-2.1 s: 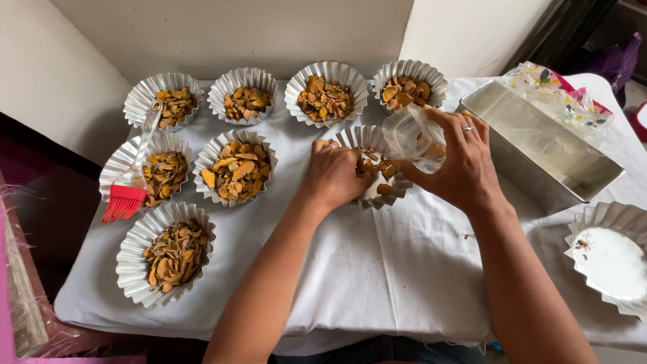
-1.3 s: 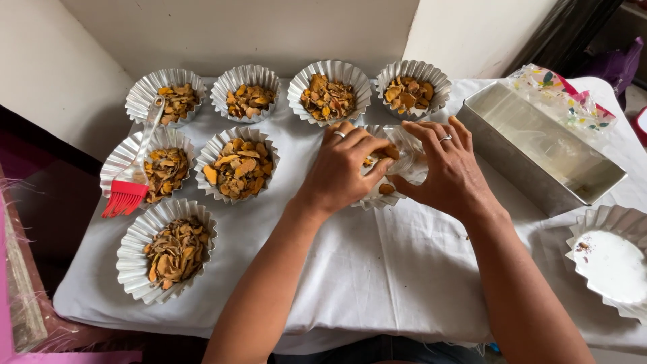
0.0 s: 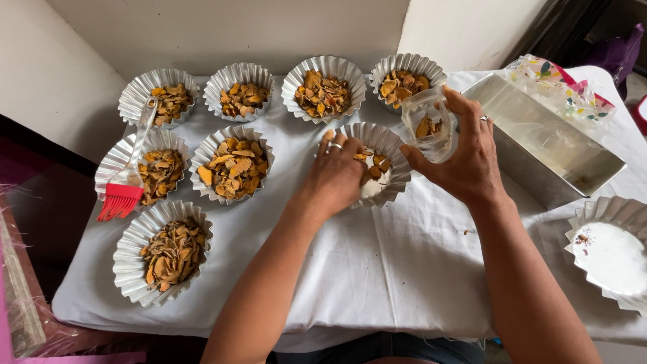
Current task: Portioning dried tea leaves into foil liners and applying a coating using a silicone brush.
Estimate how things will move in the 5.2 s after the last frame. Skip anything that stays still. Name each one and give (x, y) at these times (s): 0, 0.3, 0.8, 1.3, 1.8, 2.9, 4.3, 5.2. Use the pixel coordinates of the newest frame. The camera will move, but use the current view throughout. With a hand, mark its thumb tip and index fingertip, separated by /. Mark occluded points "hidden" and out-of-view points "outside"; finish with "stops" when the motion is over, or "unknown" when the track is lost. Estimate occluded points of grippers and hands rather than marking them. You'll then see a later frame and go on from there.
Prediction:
small clear plastic bag of dried slices: (431, 125) (429, 127) (425, 130) (421, 133) (415, 135) (414, 135) (435, 121) (415, 134)
left hand: (362, 179)/(361, 180) (355, 171)/(359, 169) (356, 158)/(363, 152) (351, 169)/(354, 161) (343, 177)/(350, 167) (359, 168)/(349, 170) (366, 176)/(363, 166) (364, 157)/(355, 161)
right hand: (406, 154)/(447, 89) (406, 157)/(444, 91) (405, 159)/(440, 93) (401, 163)/(435, 96) (395, 165)/(428, 99) (398, 166)/(424, 100) (409, 146)/(454, 87) (401, 165)/(429, 102)

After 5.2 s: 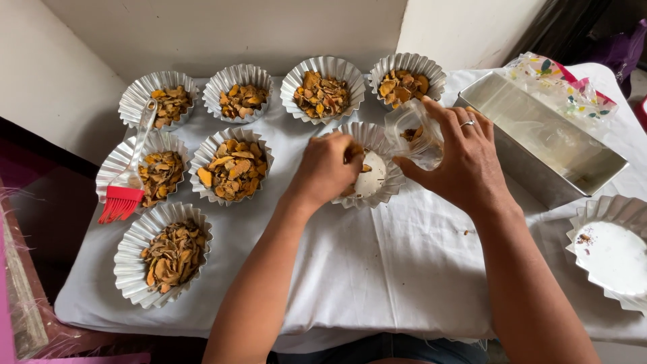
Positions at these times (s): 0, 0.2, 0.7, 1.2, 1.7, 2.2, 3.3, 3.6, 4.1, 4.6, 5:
small clear plastic bag of dried slices: (413, 133) (397, 140) (396, 143) (409, 135) (410, 133) (409, 134) (407, 134) (404, 136) (405, 137) (390, 145) (398, 138)
left hand: (363, 157)/(354, 161) (365, 131)/(363, 132) (376, 137)/(388, 126) (368, 169)/(367, 153) (354, 178)/(359, 177) (354, 191)/(342, 180) (340, 172)/(345, 159) (339, 182)/(343, 180) (352, 167)/(347, 168) (368, 140)/(376, 137) (355, 166)/(354, 156)
right hand: (399, 165)/(427, 101) (387, 169)/(408, 106) (382, 169)/(405, 109) (393, 161)/(423, 99) (393, 161)/(425, 99) (392, 163)/(421, 99) (391, 163)/(418, 100) (390, 165)/(416, 102) (393, 164)/(415, 100) (377, 172)/(397, 109) (385, 164)/(409, 102)

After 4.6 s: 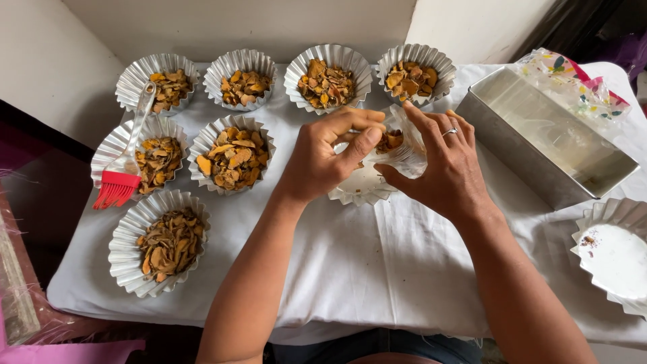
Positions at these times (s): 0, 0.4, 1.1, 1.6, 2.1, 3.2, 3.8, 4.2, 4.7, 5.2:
small clear plastic bag of dried slices: (398, 140) (406, 133) (407, 134) (401, 141) (409, 133) stops
left hand: (378, 133)/(385, 131) (359, 160)/(358, 150) (348, 143)/(356, 138) (381, 127)/(381, 117) (332, 167)/(337, 170) (343, 161)/(345, 147) (369, 176)/(372, 182) (332, 152)/(341, 149) (331, 163)/(338, 164) (342, 165)/(346, 164)
right hand: (383, 167)/(408, 102) (391, 159)/(420, 96) (391, 160)/(420, 96) (382, 164)/(413, 102) (393, 158)/(422, 96) stops

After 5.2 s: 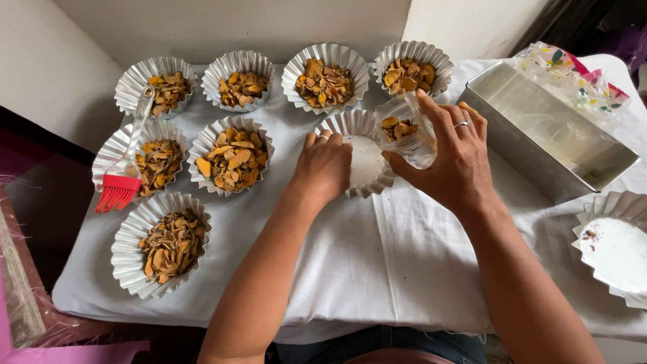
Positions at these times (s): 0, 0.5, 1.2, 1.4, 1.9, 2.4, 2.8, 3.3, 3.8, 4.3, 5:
small clear plastic bag of dried slices: (405, 129) (405, 132) (400, 139) (402, 135) (405, 134) (405, 133) (406, 132) (404, 133) (404, 136) (396, 143) (403, 137)
left hand: (340, 163)/(344, 162) (343, 161)/(347, 160) (374, 116)/(379, 121) (350, 110)/(352, 113) (338, 168)/(339, 173) (346, 164)/(350, 168) (343, 162)/(343, 167) (344, 160)/(348, 164) (346, 130)/(345, 127) (371, 132)/(375, 127) (369, 135)/(384, 128)
right hand: (392, 155)/(420, 92) (390, 160)/(415, 94) (383, 164)/(408, 98) (383, 161)/(410, 94) (389, 162)/(414, 95) (389, 160)/(417, 94) (388, 161)/(416, 93) (386, 160)/(414, 94) (387, 161)/(415, 94) (378, 165)/(403, 100) (381, 162)/(411, 99)

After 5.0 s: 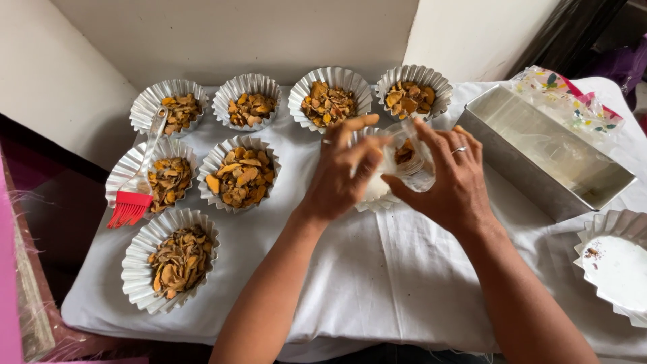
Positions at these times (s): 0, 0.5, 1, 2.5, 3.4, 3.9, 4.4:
small clear plastic bag of dried slices: (408, 155) (416, 148) (412, 150) (405, 186) (402, 192) (403, 194) (401, 187)
left hand: (376, 153)/(390, 145) (345, 179)/(348, 177) (347, 160)/(347, 166) (387, 175)/(383, 175) (391, 171)/(389, 167) (396, 172)/(393, 174) (387, 170)/(381, 175)
right hand: (387, 178)/(416, 119) (397, 171)/(428, 111) (391, 173)/(423, 112) (404, 151)/(398, 176) (403, 162)/(411, 178) (401, 163)/(410, 177) (412, 158)/(420, 173)

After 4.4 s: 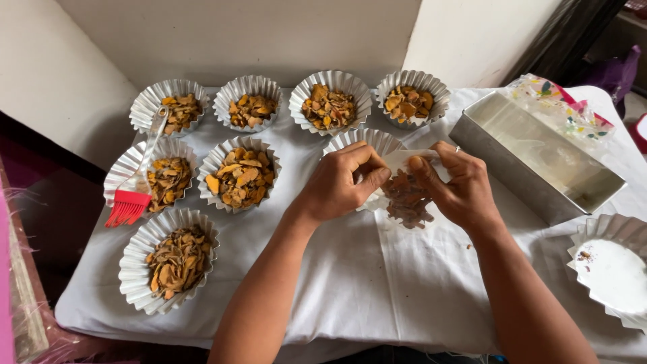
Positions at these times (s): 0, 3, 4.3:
fluted foil liner with white base: (365, 170) (365, 170) (532, 266)
fluted foil liner filled with dried orange slices: (239, 175) (239, 175) (328, 169)
left hand: (393, 172)/(386, 176) (356, 212)/(357, 195) (338, 208)/(348, 210)
right hand: (417, 161)/(425, 176) (503, 323)/(527, 265) (486, 289)/(467, 253)

